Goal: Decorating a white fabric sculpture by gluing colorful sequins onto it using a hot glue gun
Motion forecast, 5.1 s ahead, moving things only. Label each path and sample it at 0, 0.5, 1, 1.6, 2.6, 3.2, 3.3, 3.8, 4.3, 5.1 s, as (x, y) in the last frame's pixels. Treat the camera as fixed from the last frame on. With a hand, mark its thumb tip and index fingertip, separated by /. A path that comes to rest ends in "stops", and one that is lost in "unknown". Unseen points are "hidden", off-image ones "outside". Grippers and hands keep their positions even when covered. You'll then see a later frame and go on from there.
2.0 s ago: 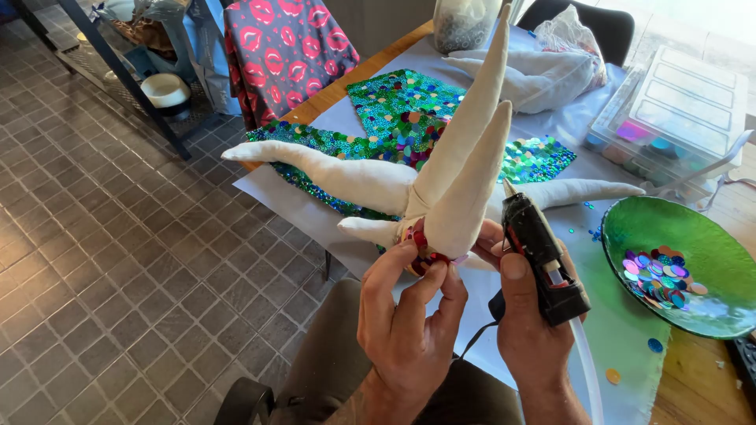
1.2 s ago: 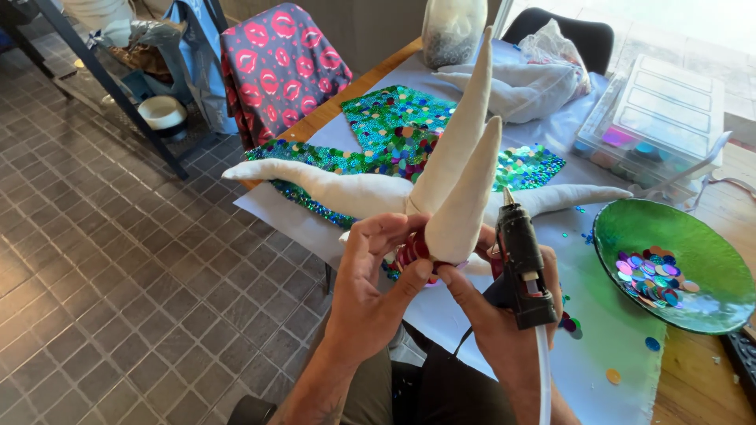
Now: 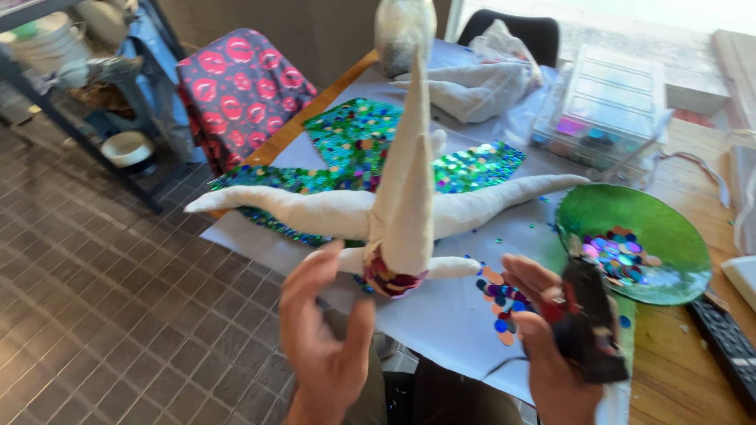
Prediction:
black hot glue gun: (588, 316) (674, 375) (648, 375) (566, 379) (605, 378) (585, 389) (561, 389) (504, 383) (493, 380) (540, 361)
blue sequin: hidden hidden hidden (489, 326) hidden (479, 302) stops
purple sequin: hidden hidden hidden hidden hidden (516, 328) (495, 332) (454, 333) (445, 329) (439, 337)
left hand: (362, 305)/(332, 267) (496, 335)/(491, 337) (507, 322)/(507, 314) (490, 329)/(484, 323) (501, 293)/(498, 291) (514, 329)/(514, 326) (488, 328)/(487, 330) (450, 336)/(450, 336) (440, 337)/(443, 331) (436, 339)/(443, 338)
right hand: (522, 313)/(524, 265) (623, 345)/(620, 359) (599, 352)/(610, 361) (547, 379)/(530, 370) (586, 371)/(569, 365) (567, 389)/(550, 388) (549, 403)/(534, 400) (488, 393)/(484, 390) (477, 381)/(477, 390) (486, 364)/(502, 356)

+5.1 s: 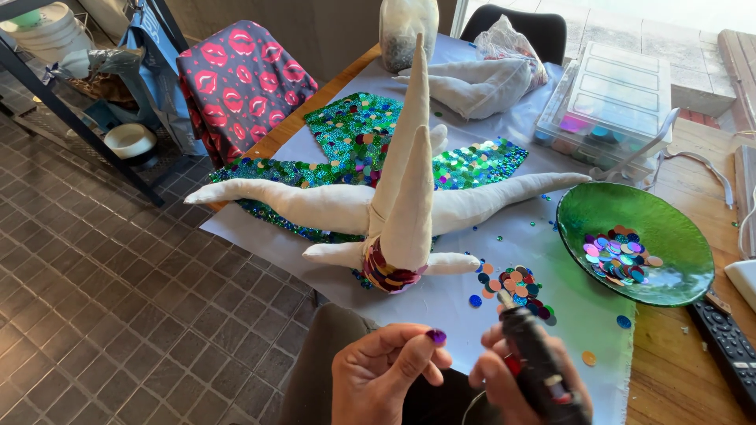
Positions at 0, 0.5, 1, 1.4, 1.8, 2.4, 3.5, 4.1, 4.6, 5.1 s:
black hot glue gun: (537, 364) (542, 371) (530, 285) (491, 282) (477, 301) (528, 313) (553, 363) (689, 374) (634, 365) (622, 364)
purple sequin: (436, 338) (453, 412) (429, 329) (413, 276) (411, 275) (417, 272) hidden hidden hidden hidden
left hand: (433, 339)/(439, 339) (446, 399)/(454, 410) (408, 335)/(400, 337) (411, 299)/(336, 214) (413, 281)/(350, 203) (418, 278)/(363, 202) (423, 282)/(361, 199) (485, 362)/(477, 363) (512, 326)/(504, 311) (514, 305)/(512, 307)
right hand: (482, 366)/(499, 358) (462, 393)/(496, 379) (451, 295)/(487, 295) (426, 280)/(457, 272) (422, 274)/(446, 270) (466, 288)/(495, 289) (493, 331)/(520, 337) (625, 348)/(596, 357) (579, 347)/(564, 356) (570, 350)/(556, 363)

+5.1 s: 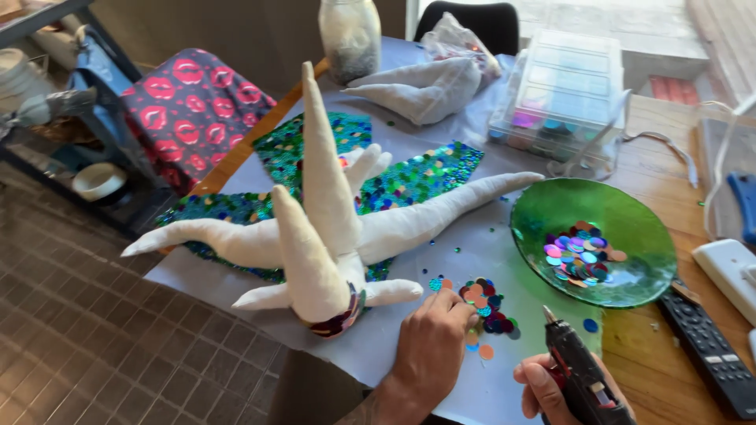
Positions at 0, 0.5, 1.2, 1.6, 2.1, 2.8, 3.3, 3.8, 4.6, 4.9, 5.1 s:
black hot glue gun: (581, 373) (566, 382) (520, 394) (513, 393) (512, 394) (520, 342) (487, 369) (449, 294) (406, 271) (407, 278) (414, 273)
red sequin: hidden (468, 322) (466, 339) (463, 340) (454, 340) (427, 369) outside (386, 377) (345, 301) hidden hidden
left hand: (471, 318)/(468, 321) (468, 326)/(466, 308) (463, 343)/(462, 338) (460, 347)/(460, 341) (452, 346)/(450, 341) (420, 367)/(423, 363) (408, 419)/(386, 378) (373, 387)/(325, 390) (348, 317)/(276, 302) (348, 312)/(279, 301) (349, 310)/(280, 299)
right hand: (527, 363)/(517, 377) (523, 369)/(524, 374) (493, 393)/(494, 399) (490, 391)/(495, 397) (487, 393)/(495, 408) (450, 366)/(458, 325) (409, 412)/(463, 377) (382, 319)/(421, 303) (359, 302)/(378, 261) (355, 299)/(373, 276) (359, 293)/(373, 270)

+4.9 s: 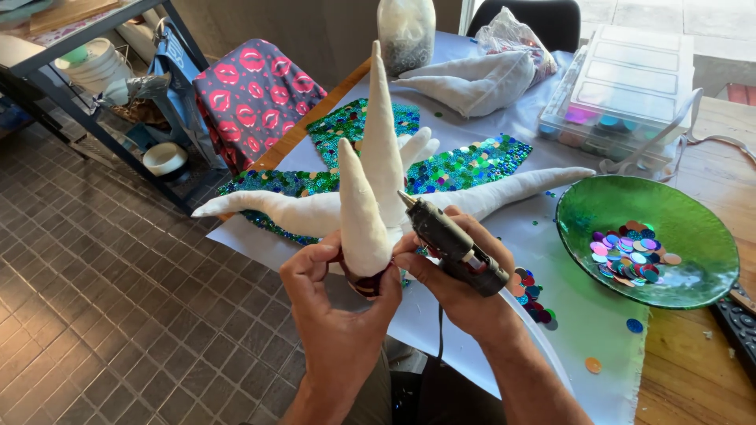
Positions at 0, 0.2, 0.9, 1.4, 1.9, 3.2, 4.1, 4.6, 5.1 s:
black hot glue gun: (454, 244) (461, 242) (476, 244) (506, 285) (502, 297) (448, 277) (651, 329) (636, 324) (504, 303)
left hand: (395, 273)/(336, 254) (395, 272)/(337, 252) (391, 272)/(333, 250) (405, 285)/(327, 246) (398, 275)/(328, 245) (372, 290)/(307, 230) (527, 322)/(526, 315) (549, 315)/(543, 318) (450, 342)/(453, 335)
right hand: (403, 259)/(422, 240) (407, 255)/(422, 235) (419, 247)/(444, 239) (446, 281)/(473, 275) (443, 293)/(471, 285) (390, 270)/(424, 260) (588, 311)/(597, 313) (578, 313)/(580, 317) (508, 301)/(488, 295)

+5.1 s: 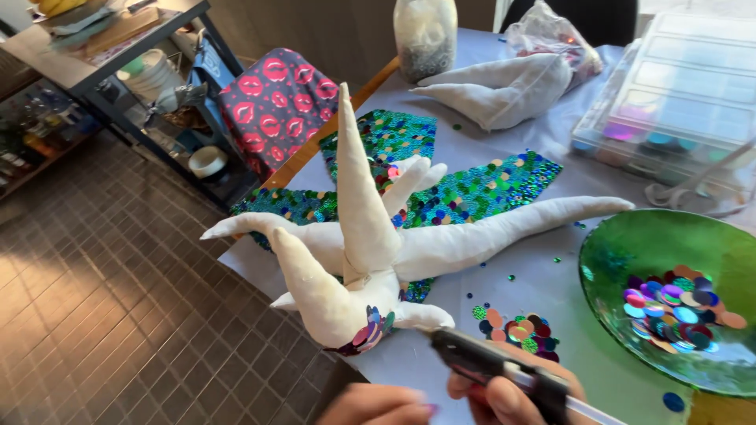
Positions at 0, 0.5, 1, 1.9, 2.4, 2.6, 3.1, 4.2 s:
black hot glue gun: (496, 369) (435, 340) (434, 342) (470, 330) (419, 289) (412, 288) (427, 292) (434, 333)
purple sequin: (430, 410) (355, 361) (355, 362) (386, 342) (373, 326) (369, 328) (369, 325) (358, 331)
left hand: (418, 422)/(423, 414) (361, 376)/(343, 374) (361, 375)/(342, 372) (363, 389)/(317, 385) (356, 353)/(298, 356) (354, 348)/(300, 355) (354, 349)/(294, 354) (346, 347)/(289, 354)
right hand: (499, 369)/(481, 355) (431, 333)/(424, 399) (428, 335)/(427, 399) (399, 337)/(429, 322) (381, 312)/(388, 296) (373, 311)/(383, 295) (382, 305)/(396, 295) (396, 324)/(384, 325)

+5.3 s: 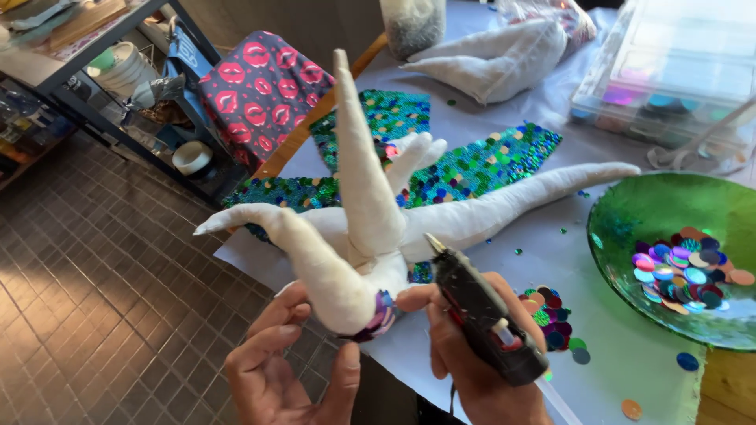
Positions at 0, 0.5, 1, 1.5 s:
black hot glue gun: (482, 313) (465, 331) (466, 345) (499, 375)
white fabric sculpture: (369, 241) (353, 253) (351, 256) (319, 268)
left hand: (348, 347)/(296, 336) (306, 358)/(266, 362) (282, 365)/(248, 349) (255, 387)/(226, 353)
right hand: (435, 300)/(442, 309) (389, 324)/(406, 312) (398, 328)/(418, 317) (433, 338)/(445, 344)

